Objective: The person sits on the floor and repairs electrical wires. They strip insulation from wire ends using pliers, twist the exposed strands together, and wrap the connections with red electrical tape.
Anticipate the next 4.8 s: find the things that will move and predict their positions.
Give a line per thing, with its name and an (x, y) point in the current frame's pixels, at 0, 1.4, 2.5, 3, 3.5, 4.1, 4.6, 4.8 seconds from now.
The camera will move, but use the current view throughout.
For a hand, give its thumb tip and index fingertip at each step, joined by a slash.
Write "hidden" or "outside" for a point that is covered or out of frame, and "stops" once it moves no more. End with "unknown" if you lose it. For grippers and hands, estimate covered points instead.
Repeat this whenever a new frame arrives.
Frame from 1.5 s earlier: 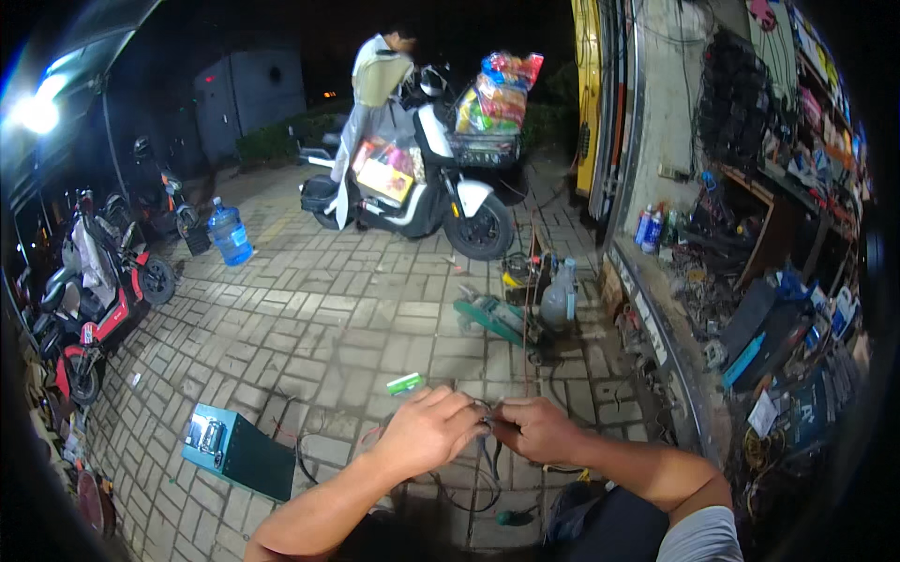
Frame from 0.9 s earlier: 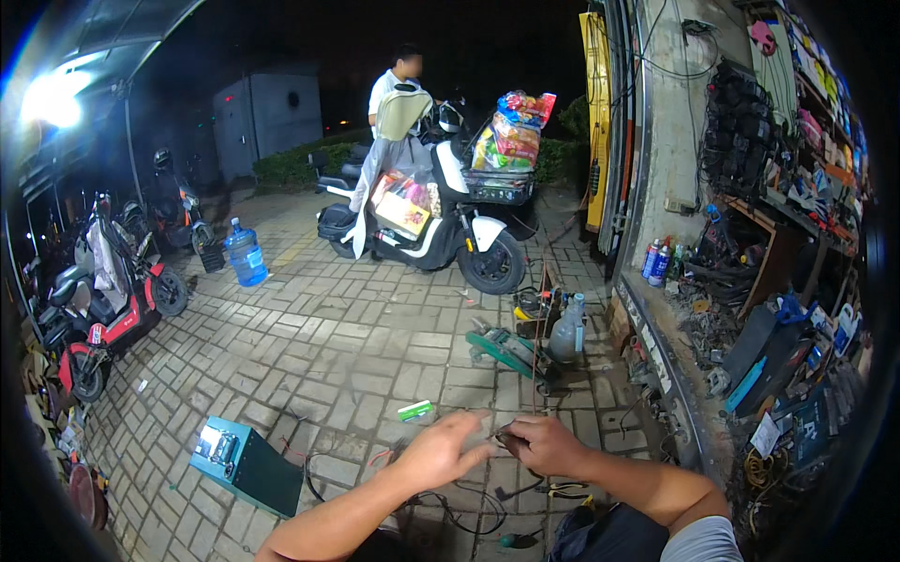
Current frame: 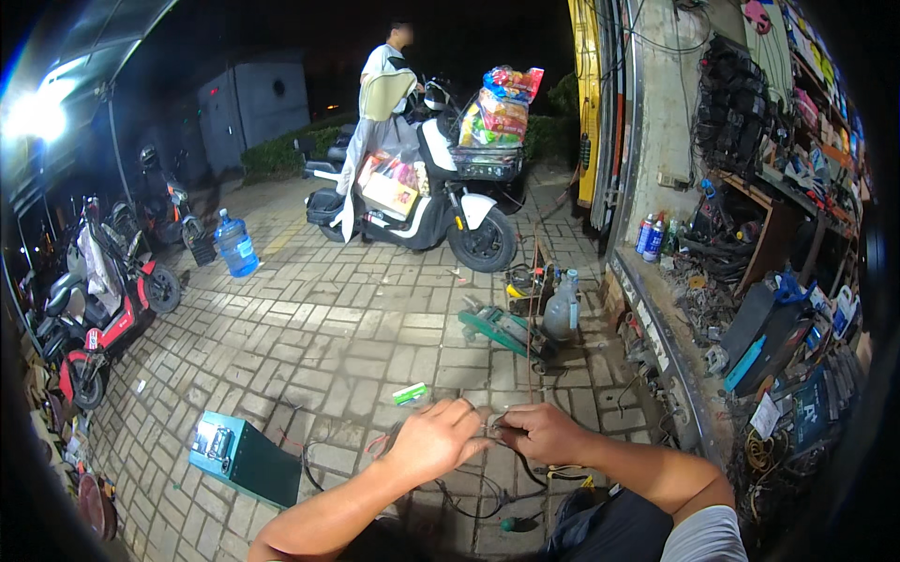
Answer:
spliced electrical wires: (492, 429) (491, 430) (502, 405) (499, 423) (499, 423) (495, 416) stops
left hand: (488, 435)/(481, 419) (488, 441)/(478, 415) (497, 429)/(505, 405) (497, 442)/(507, 399) (490, 430)/(487, 421) (482, 423)/(473, 427) (482, 429)/(488, 424) (484, 424)/(484, 425)
right hand: (502, 438)/(502, 432) (501, 437)/(500, 432) (512, 402)/(498, 399) (511, 427)/(515, 416) (513, 429)/(522, 419) (506, 420)/(508, 410) stops

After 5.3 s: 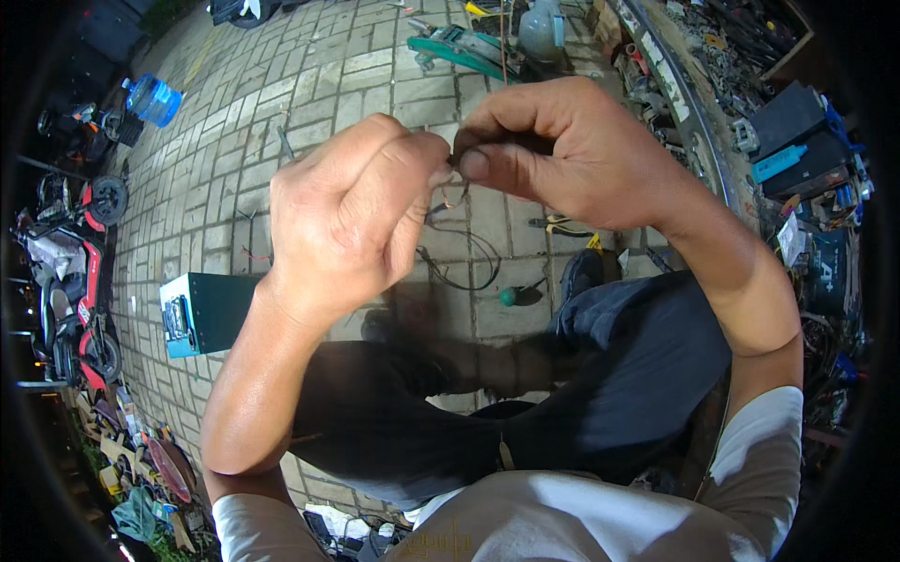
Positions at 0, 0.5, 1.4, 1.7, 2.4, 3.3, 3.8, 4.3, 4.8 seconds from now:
red electrical tape roll: (416, 310) (416, 310) (416, 310) (416, 310) (416, 310) (418, 259) (481, 175) (556, 173) (543, 209)
spliced electrical wires: (451, 169) (471, 195) (516, 186) (504, 160) (424, 156) (348, 149) (443, 162) (464, 190) (470, 222)
left hand: (422, 173)/(436, 153) (445, 208)/(450, 200) (507, 199)/(505, 187) (477, 184)/(486, 179) (398, 155)/(402, 163) (337, 156)/(347, 139) (451, 199)/(454, 137) (448, 191)/(461, 152) (441, 217)/(460, 198)
right hand: (466, 179)/(470, 166) (491, 204)/(499, 197) (524, 189)/(518, 193) (523, 143)/(527, 162) (461, 112)/(466, 132) (432, 271)/(435, 255) (536, 227)/(497, 186) (546, 111)/(505, 139) (511, 130)/(487, 179)

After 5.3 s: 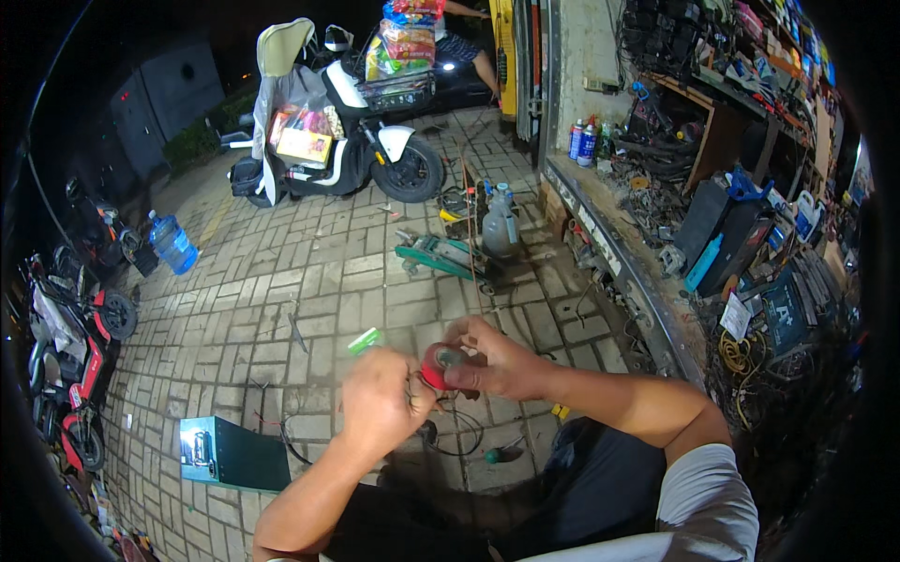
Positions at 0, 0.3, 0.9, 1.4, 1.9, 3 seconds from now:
red electrical tape roll: (443, 367) (428, 367) (408, 350) (414, 415) (420, 429) (423, 397)
spliced electrical wires: (427, 389) (429, 386) (417, 369) (416, 409) (433, 408) (427, 432)
left hand: (412, 379)/(408, 371) (408, 380)/(412, 377) (403, 357)/(412, 355) (398, 411)/(395, 384) (402, 431)/(405, 402) (419, 426)/(407, 427)
right hand: (450, 366)/(446, 344) (449, 387)/(440, 373) (464, 354)/(440, 351) (409, 429)/(396, 411) (425, 441)/(409, 422) (464, 406)/(448, 409)

